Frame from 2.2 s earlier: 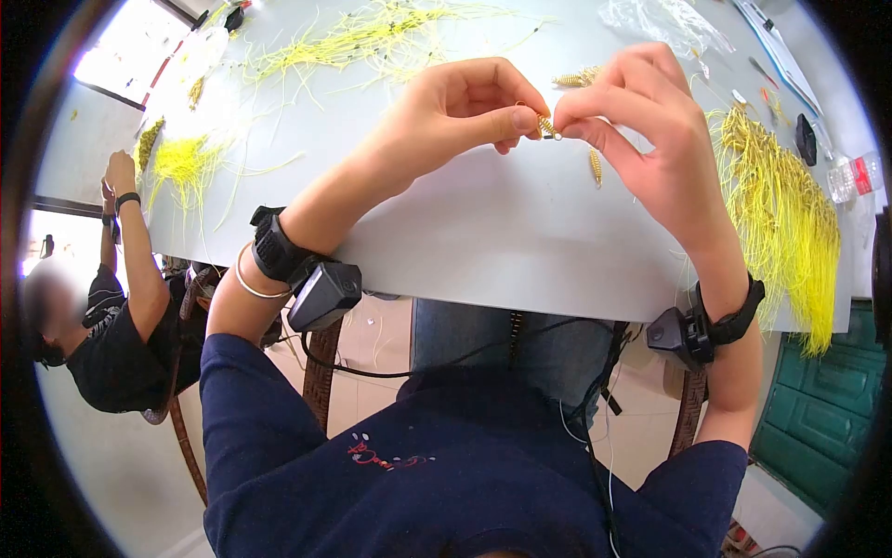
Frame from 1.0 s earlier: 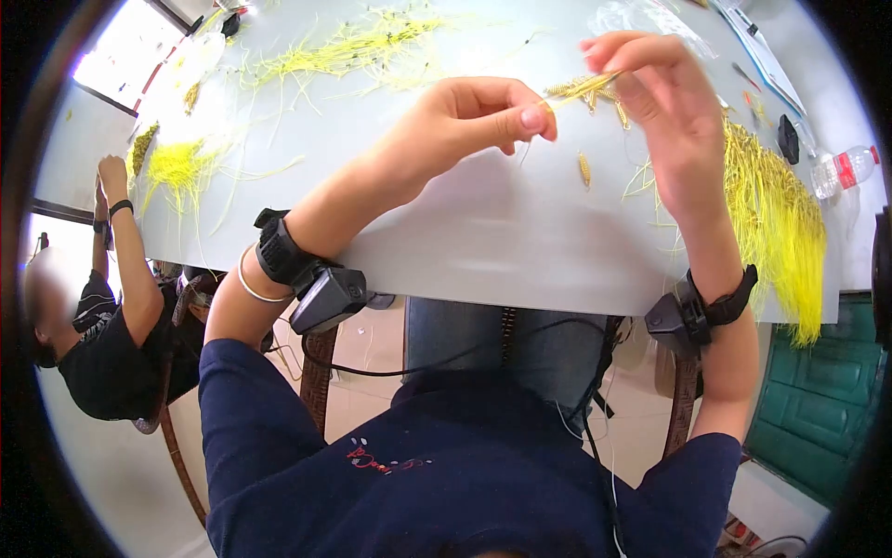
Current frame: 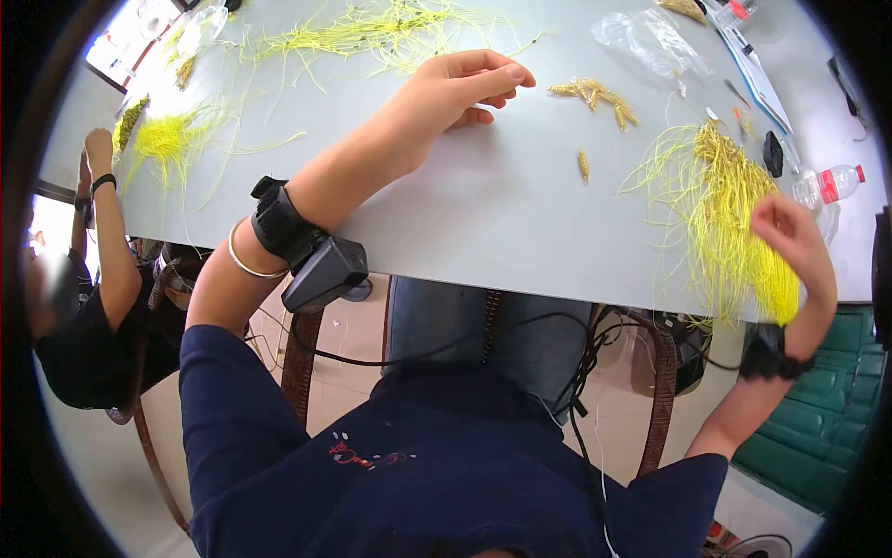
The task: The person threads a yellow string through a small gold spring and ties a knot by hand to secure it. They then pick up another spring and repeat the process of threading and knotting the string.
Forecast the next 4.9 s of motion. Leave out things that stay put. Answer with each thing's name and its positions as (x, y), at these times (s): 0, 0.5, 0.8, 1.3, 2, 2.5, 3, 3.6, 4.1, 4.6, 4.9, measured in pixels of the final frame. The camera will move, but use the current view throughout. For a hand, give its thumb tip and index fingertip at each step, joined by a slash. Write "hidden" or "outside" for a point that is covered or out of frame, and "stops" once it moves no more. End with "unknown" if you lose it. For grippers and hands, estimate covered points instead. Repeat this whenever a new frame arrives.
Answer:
small gold spring: (583, 165) (583, 165) (535, 97) (509, 75) (470, 46) (491, 58) (494, 49) (503, 44) (514, 58) (520, 64) (497, 89)
yellow string: (524, 47) (524, 47) (524, 47) (512, 53) (529, 62) (527, 77) (525, 58) (524, 63) (522, 64) (521, 70) (514, 75)
left hand: (520, 71)/(529, 91) (516, 66)/(523, 87) (512, 64)/(522, 73) (475, 25)/(489, 45) (492, 49)/(509, 56) (509, 71)/(506, 84) (510, 59)/(526, 78) (505, 54)/(499, 50) (518, 77)/(509, 59) (518, 75)/(506, 65) (508, 61)/(501, 64)
right hand: (760, 225)/(757, 221) (618, 164)/(633, 163) (531, 109)/(546, 111) (556, 52)/(544, 44) (552, 58)/(553, 53) (534, 61)/(523, 72) (567, 37)/(546, 43) (539, 72)/(538, 86) (531, 60)/(525, 71) (525, 65)/(526, 75) (516, 73)/(521, 84)

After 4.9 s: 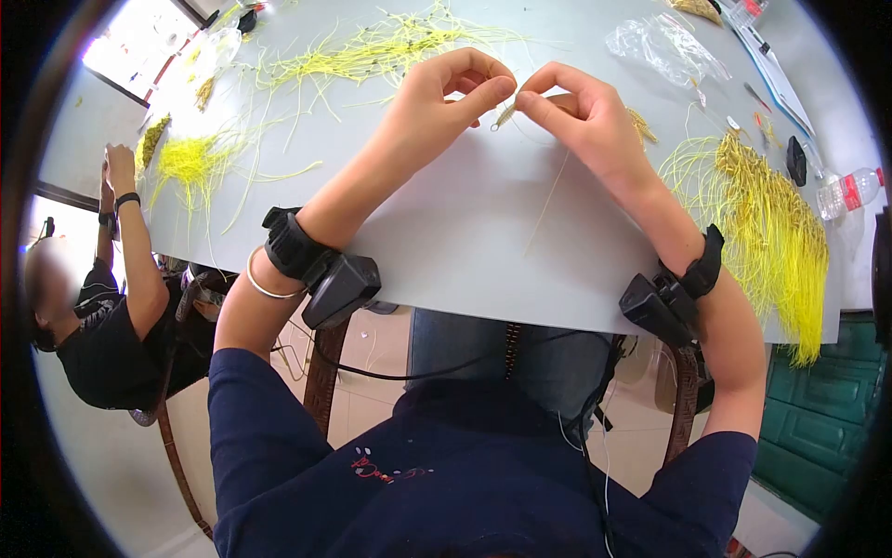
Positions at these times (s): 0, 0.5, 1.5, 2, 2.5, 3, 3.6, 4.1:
small gold spring: (505, 116) (498, 110) (521, 118) (523, 124) (522, 117) (521, 103) (496, 124) (484, 119)
yellow string: (521, 100) (517, 98) (522, 92) (522, 95) (528, 85) (530, 76) (535, 86) (537, 113)
left hand: (514, 86)/(509, 88) (518, 93)/(510, 65) (519, 96)/(511, 91) (515, 96)/(509, 95) (523, 97)/(527, 81) (527, 96)/(533, 52) (522, 104)/(530, 87) (508, 86)/(513, 86)
right hand: (523, 99)/(530, 109) (522, 98)/(528, 110) (532, 94)/(528, 104) (528, 96)/(529, 105) (530, 88)/(532, 100) (538, 78)/(544, 97) (547, 79)/(557, 86) (525, 88)/(514, 87)

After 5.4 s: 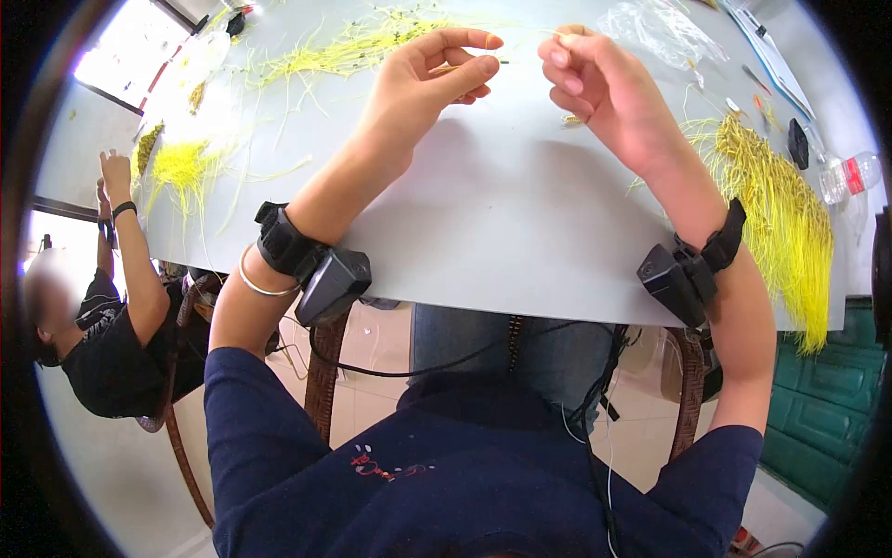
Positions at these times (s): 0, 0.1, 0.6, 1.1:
yellow string: (527, 59) (526, 62) (552, 75) (546, 72)
left hand: (497, 65)/(498, 48) (497, 63)/(497, 47) (530, 116)/(531, 104) (510, 103)/(512, 96)
right hand: (571, 40)/(568, 53) (580, 43)/(570, 49) (617, 19)/outside (606, 21)/outside

